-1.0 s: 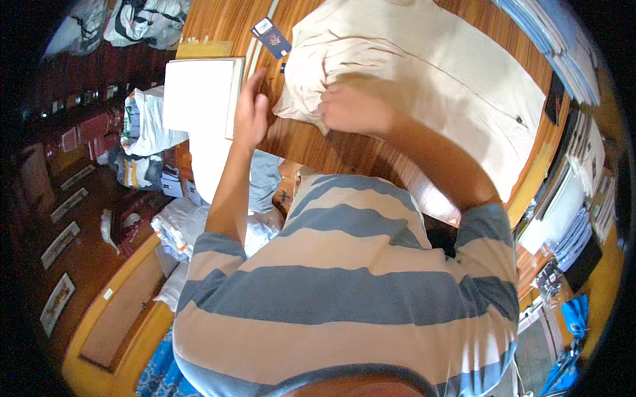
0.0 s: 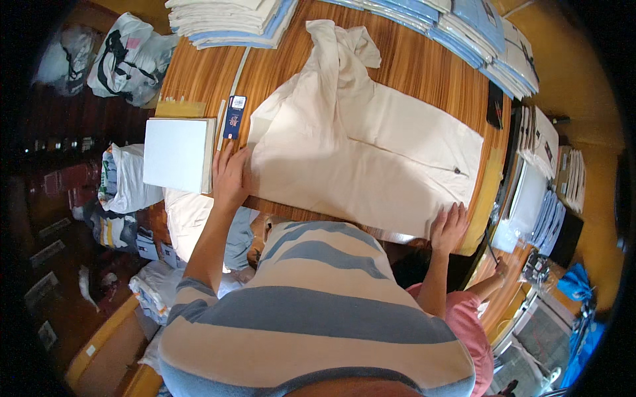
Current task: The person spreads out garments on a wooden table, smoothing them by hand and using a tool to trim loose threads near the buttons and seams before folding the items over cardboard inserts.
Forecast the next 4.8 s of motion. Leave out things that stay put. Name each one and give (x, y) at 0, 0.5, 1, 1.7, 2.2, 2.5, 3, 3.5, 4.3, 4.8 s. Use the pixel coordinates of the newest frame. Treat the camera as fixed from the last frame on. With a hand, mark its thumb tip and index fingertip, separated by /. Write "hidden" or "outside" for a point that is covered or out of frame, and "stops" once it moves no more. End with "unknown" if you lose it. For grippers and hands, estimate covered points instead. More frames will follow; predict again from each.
cream long-sleeved shirt: (353, 144) (343, 144) (346, 148) (347, 149) (353, 158) (344, 154) (333, 149) (335, 155) (359, 162) (363, 158)
left hand: (247, 167)/(248, 148) (275, 160)/(269, 129) (271, 152)/(267, 126) (263, 155)/(263, 131) (250, 157)/(256, 136) (253, 158)/(253, 132) (256, 167)/(256, 141) (264, 170)/(255, 132) (237, 178)/(256, 152) (237, 181)/(257, 153)
right hand: (445, 209)/(457, 199) (329, 29)/(327, 14) outside (392, 56)/(401, 39) (448, 193)/(463, 185) (388, 58)/(398, 58) (350, 25)/(358, 25) (395, 50)/(386, 26) (423, 229)/(424, 224) (432, 197)/(436, 200)

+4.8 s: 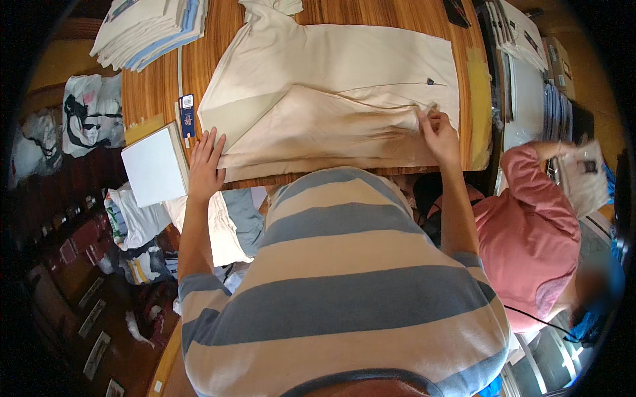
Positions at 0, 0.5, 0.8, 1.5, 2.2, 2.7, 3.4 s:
cream long-sleeved shirt: (328, 99) (326, 100) (328, 99) (328, 100) (324, 100) (333, 99) (342, 103)
left hand: (216, 168)/(223, 135) (218, 166)/(223, 135) (225, 172)/(228, 136) (227, 170)/(230, 137) (235, 173)/(236, 139) (286, 150)/(290, 137) (414, 116)/(403, 116)
right hand: (420, 117)/(427, 120) (417, 103)/(424, 103) (425, 95)/(431, 85) (415, 112)/(429, 122) (424, 99)/(434, 107) (409, 127)/(418, 130) (404, 127)/(417, 115)

